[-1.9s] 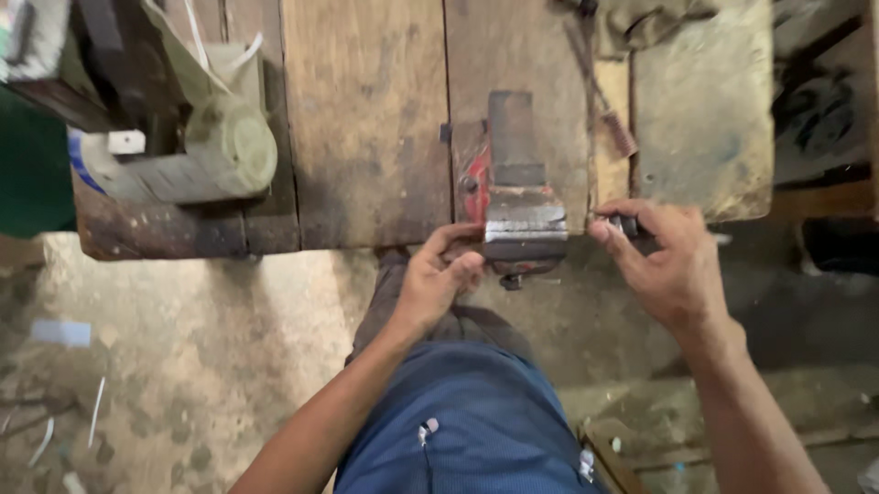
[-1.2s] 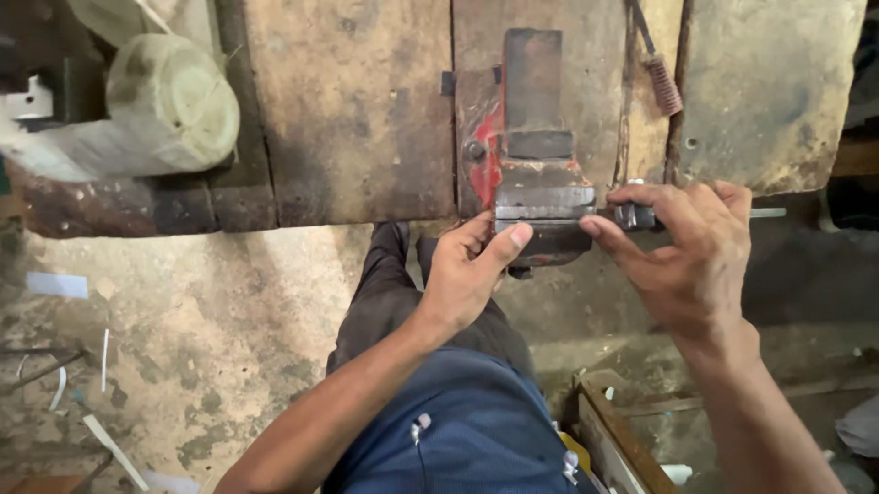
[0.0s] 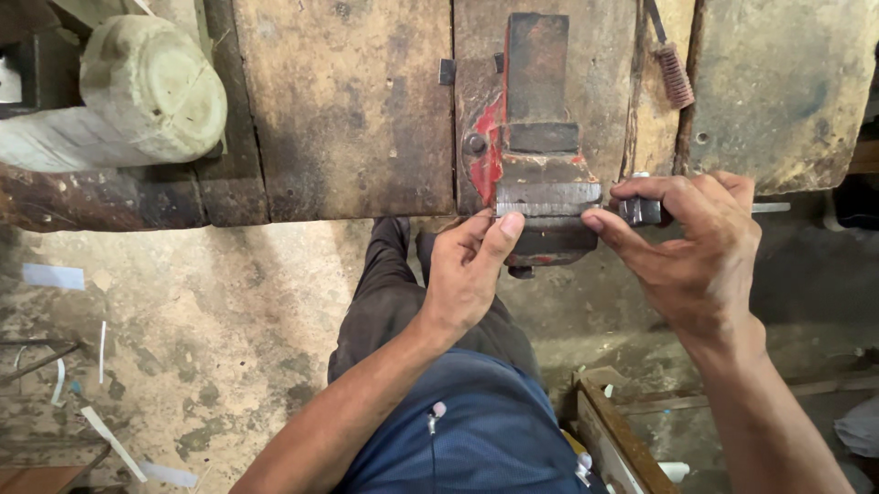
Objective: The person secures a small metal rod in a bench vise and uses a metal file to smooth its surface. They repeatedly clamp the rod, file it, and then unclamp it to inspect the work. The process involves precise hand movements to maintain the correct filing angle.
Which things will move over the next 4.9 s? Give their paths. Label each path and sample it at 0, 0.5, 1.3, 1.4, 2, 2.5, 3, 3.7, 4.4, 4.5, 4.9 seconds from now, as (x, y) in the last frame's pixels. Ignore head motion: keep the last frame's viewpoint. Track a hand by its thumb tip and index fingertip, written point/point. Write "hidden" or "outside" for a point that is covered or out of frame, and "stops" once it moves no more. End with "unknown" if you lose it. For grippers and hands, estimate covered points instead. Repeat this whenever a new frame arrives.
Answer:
thin metal rod with clamp holder: (639, 211) (639, 210) (641, 212) (639, 211) (642, 217) (642, 218) (642, 217) (644, 214) (656, 226) (676, 207) (651, 210)
metal file with reddish handle: (662, 40) (662, 40) (662, 40) (662, 40) (662, 40) (662, 40) (662, 40) (662, 40) (662, 40) (662, 40) outside
steel vise handle: (521, 272) (521, 272) (531, 273) (529, 273) (531, 277) (531, 277) (531, 277) (495, 267) (492, 281) (497, 268) (471, 258)
left hand: (511, 223)/(522, 241) (513, 223)/(530, 232) (578, 279)/(581, 263) (574, 275)/(590, 251) (488, 264)/(486, 224) (523, 226)/(536, 221) (515, 229)/(525, 243) (495, 284)/(468, 274) (505, 279)/(481, 285) (505, 272)/(481, 286) (433, 251)/(430, 228)
right hand: (588, 220)/(624, 200) (588, 223)/(626, 201) (591, 225)/(628, 201) (592, 222)/(627, 195) (597, 231)/(631, 199) (594, 228)/(631, 201) (593, 234)/(629, 201) (595, 229)/(631, 200) (595, 231)/(636, 200) (597, 224)/(641, 172) (666, 65)/outside

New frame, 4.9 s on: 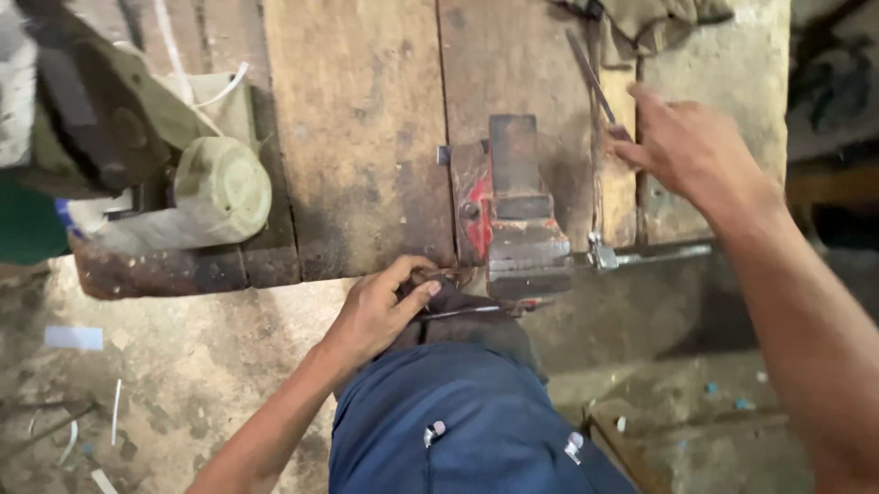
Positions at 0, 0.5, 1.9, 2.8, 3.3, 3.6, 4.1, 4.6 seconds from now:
metal file with reddish handle: (603, 103) hidden (528, 310) (534, 324) (539, 307) (537, 276) (545, 346) (542, 346)
left hand: (437, 290)/(433, 272) (482, 286)/(487, 257) (494, 287)/(490, 274) stops
right hand: (611, 146)/(637, 87) (570, 347)/(615, 299) (526, 356)/(533, 321) (532, 372)/(537, 335) (538, 370)/(544, 333) (538, 339)/(544, 305) (546, 402)/(551, 363) (543, 404)/(548, 365)

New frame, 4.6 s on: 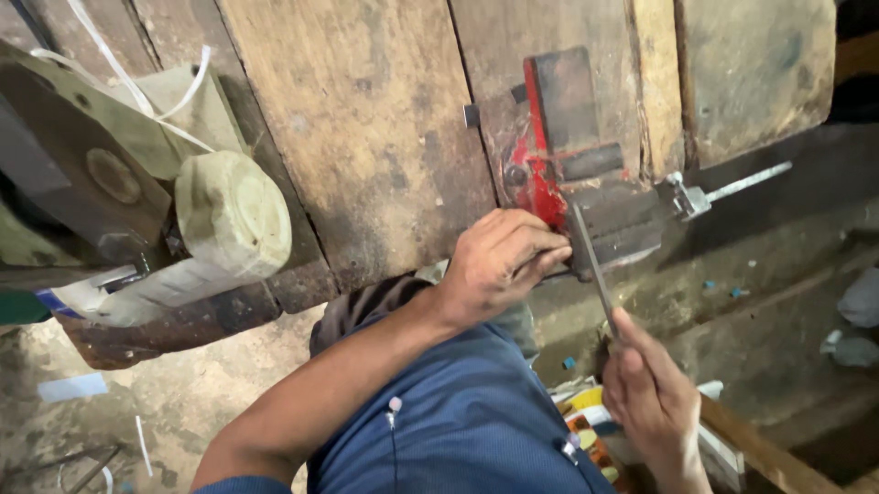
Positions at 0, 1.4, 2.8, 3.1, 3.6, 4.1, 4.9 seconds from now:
metal file with reddish handle: (604, 299) (610, 246) (596, 268) (571, 227) (611, 242) (589, 239) (602, 253)
left hand: (569, 258)/(563, 244) (561, 251)/(554, 239) (563, 271)/(544, 180) (558, 288)/(536, 186) (557, 282)/(538, 180) (562, 279)/(548, 180) (559, 282)/(544, 186)
right hand: (627, 362)/(620, 319) (623, 324)/(629, 271) (619, 336)/(616, 294) (599, 300)/(594, 260) (636, 316)/(632, 270) (614, 306)/(607, 264) (629, 326)/(625, 284)

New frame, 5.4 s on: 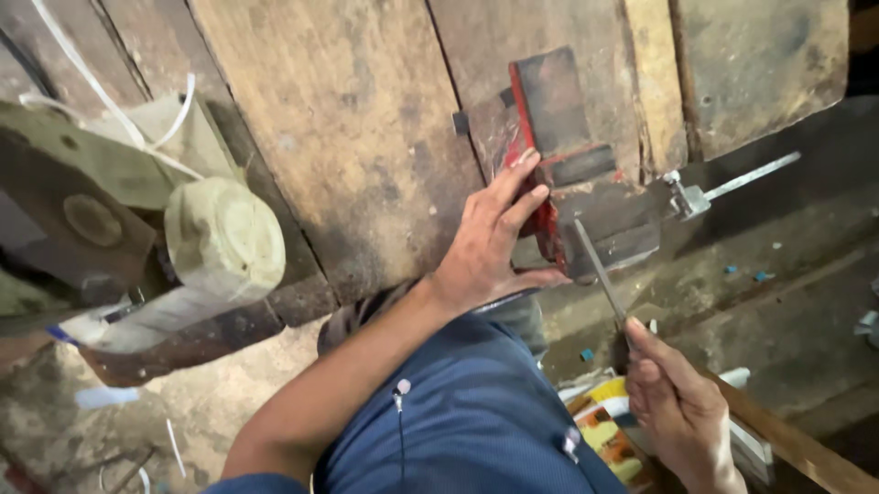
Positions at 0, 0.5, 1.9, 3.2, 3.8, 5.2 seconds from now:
metal file with reddish handle: (614, 302) (609, 283) (614, 295) (601, 232) (622, 241) (614, 287)
left hand: (559, 278)/(539, 183) (559, 281)/(539, 187) (550, 277)/(530, 183) (542, 278)/(522, 188) (542, 273)/(525, 183) (541, 280)/(525, 156)
right hand: (641, 367)/(633, 323) (624, 342)/(618, 300) (632, 346)/(627, 305) (611, 300)/(610, 254) (635, 316)/(636, 270) (643, 354)/(634, 312)

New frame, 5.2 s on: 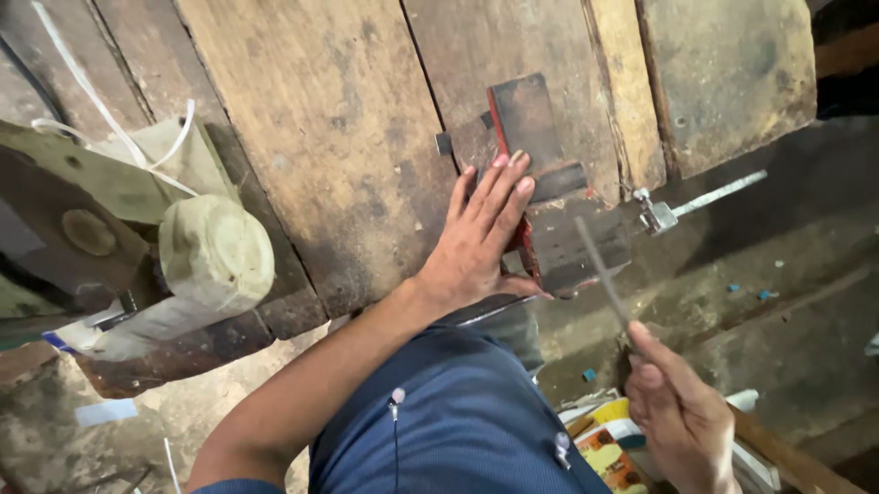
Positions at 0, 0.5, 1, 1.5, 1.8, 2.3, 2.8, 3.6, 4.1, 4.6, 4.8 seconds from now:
metal file with reddish handle: (617, 305) (583, 250) (609, 251) (583, 242) (617, 306) (599, 262) (606, 279) (580, 233) (590, 252) (620, 291) (637, 287)
right hand: (646, 373)/(637, 330) (608, 318)/(604, 277) (636, 324)/(633, 277) (610, 309)/(603, 266) (638, 369)/(634, 325) (625, 335)/(622, 291) (624, 331)/(619, 291) (605, 296)/(599, 256) (616, 315)/(611, 277) (643, 358)/(636, 310) (659, 357)/(658, 312)

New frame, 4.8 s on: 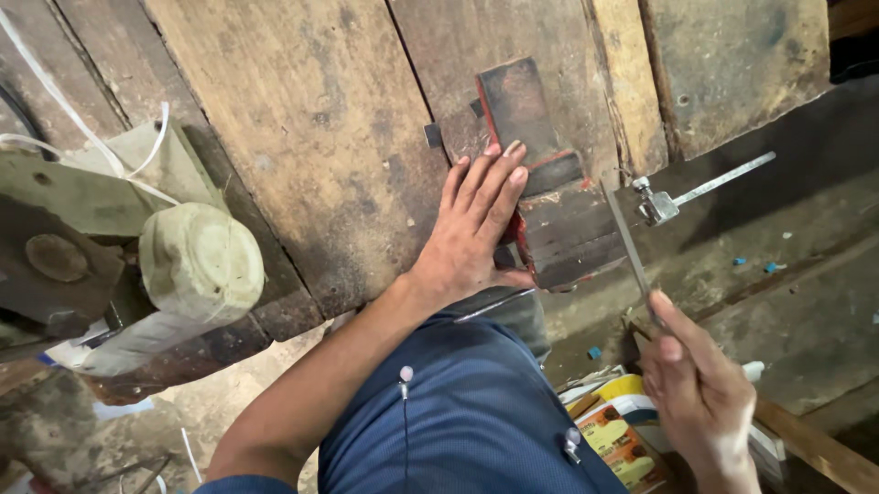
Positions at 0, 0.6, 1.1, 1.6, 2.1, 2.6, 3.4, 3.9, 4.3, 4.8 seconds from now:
metal file with reddish handle: (641, 277) (620, 278) (593, 244) (613, 282) (622, 246) (598, 219) (622, 290) (574, 202) (614, 278) (613, 252)
right hand: (665, 349)/(663, 302) (642, 337)/(641, 295) (631, 316)/(625, 271) (639, 345)/(632, 302) (633, 317)/(632, 272) (626, 284)/(623, 238) (644, 351)/(638, 307) (606, 281)/(600, 243) (635, 342)/(627, 296) (643, 322)/(639, 280)

